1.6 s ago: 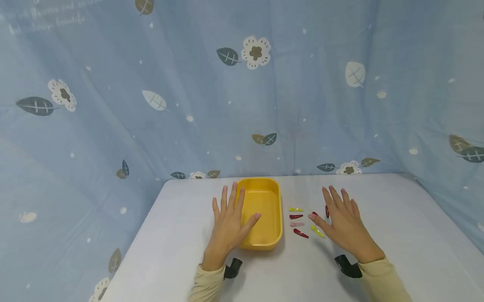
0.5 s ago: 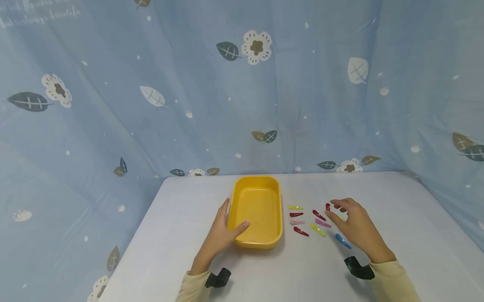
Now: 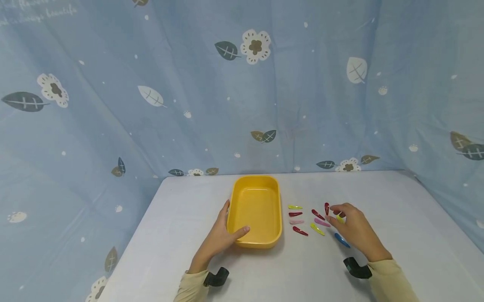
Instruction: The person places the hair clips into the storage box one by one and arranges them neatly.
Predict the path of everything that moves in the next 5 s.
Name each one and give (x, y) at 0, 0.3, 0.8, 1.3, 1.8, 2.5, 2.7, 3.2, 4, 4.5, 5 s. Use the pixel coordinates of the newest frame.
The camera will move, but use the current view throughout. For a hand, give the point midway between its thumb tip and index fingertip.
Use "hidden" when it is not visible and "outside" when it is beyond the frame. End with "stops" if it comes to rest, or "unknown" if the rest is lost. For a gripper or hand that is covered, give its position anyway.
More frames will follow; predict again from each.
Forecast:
purple-pink hair clip: (321, 222) (321, 222) (321, 222) (321, 222) (321, 223) (321, 220) (320, 220) (317, 216) (302, 207) (296, 195) (288, 184)
right hand: (329, 217) (329, 223) (329, 228) (329, 231) (328, 231) (329, 226) (329, 225) (324, 222) (310, 212) (303, 199) (294, 187)

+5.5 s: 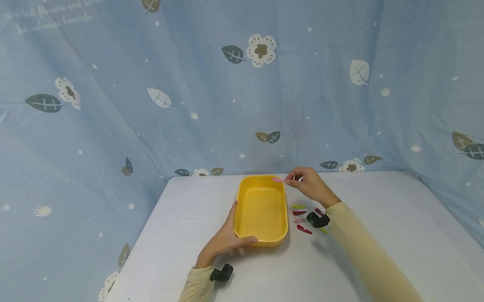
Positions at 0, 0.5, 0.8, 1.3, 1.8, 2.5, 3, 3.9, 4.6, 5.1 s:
purple-pink hair clip: (280, 180) (270, 182) (263, 182) (256, 185) (253, 187) (252, 191) (252, 195) stops
right hand: (285, 183) (274, 184) (267, 184) (261, 187) (257, 189) (256, 193) (256, 196) stops

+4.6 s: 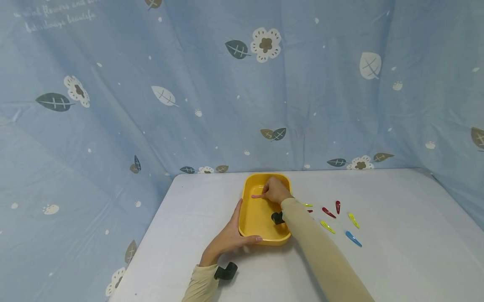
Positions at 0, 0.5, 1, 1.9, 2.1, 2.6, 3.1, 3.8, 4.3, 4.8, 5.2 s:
right hand: (261, 198) (261, 196) (262, 194) (262, 192) (262, 188) (269, 175) (282, 171) (317, 181) (331, 195) (335, 205) (337, 212)

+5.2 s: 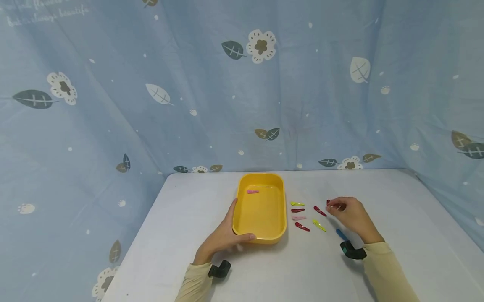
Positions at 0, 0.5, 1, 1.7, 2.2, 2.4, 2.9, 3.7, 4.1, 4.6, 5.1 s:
red hair clip: (320, 211) (320, 211) (320, 211) (319, 210) (318, 210) (318, 209) (316, 206) (305, 196) (300, 193) (290, 187) (279, 183)
right hand: (329, 210) (328, 217) (327, 220) (327, 218) (327, 217) (327, 216) (325, 212) (313, 201) (307, 196) (298, 191) (286, 186)

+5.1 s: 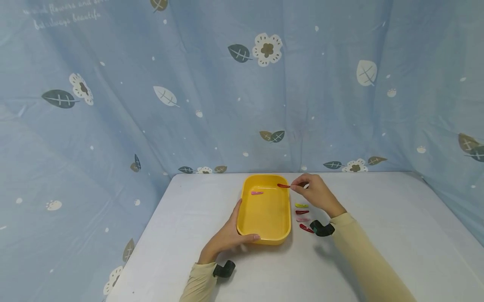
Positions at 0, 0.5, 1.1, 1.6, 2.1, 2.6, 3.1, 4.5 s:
red hair clip: (284, 185) (273, 183) (263, 184) (258, 187) (255, 189) (255, 191) (255, 196) (256, 198)
right hand: (291, 189) (280, 185) (269, 186) (263, 189) (261, 189) (261, 192) (260, 197) (260, 200)

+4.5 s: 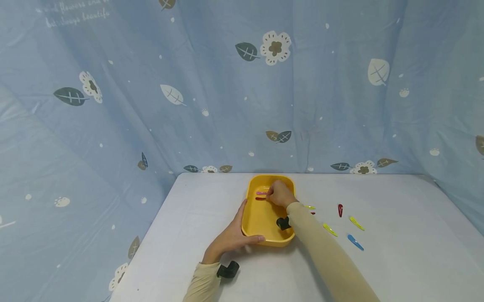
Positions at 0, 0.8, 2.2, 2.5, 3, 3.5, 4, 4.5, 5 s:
right hand: (265, 200) (266, 199) (296, 175) (311, 179) (338, 185) (357, 199) (364, 215) (365, 227) (364, 232)

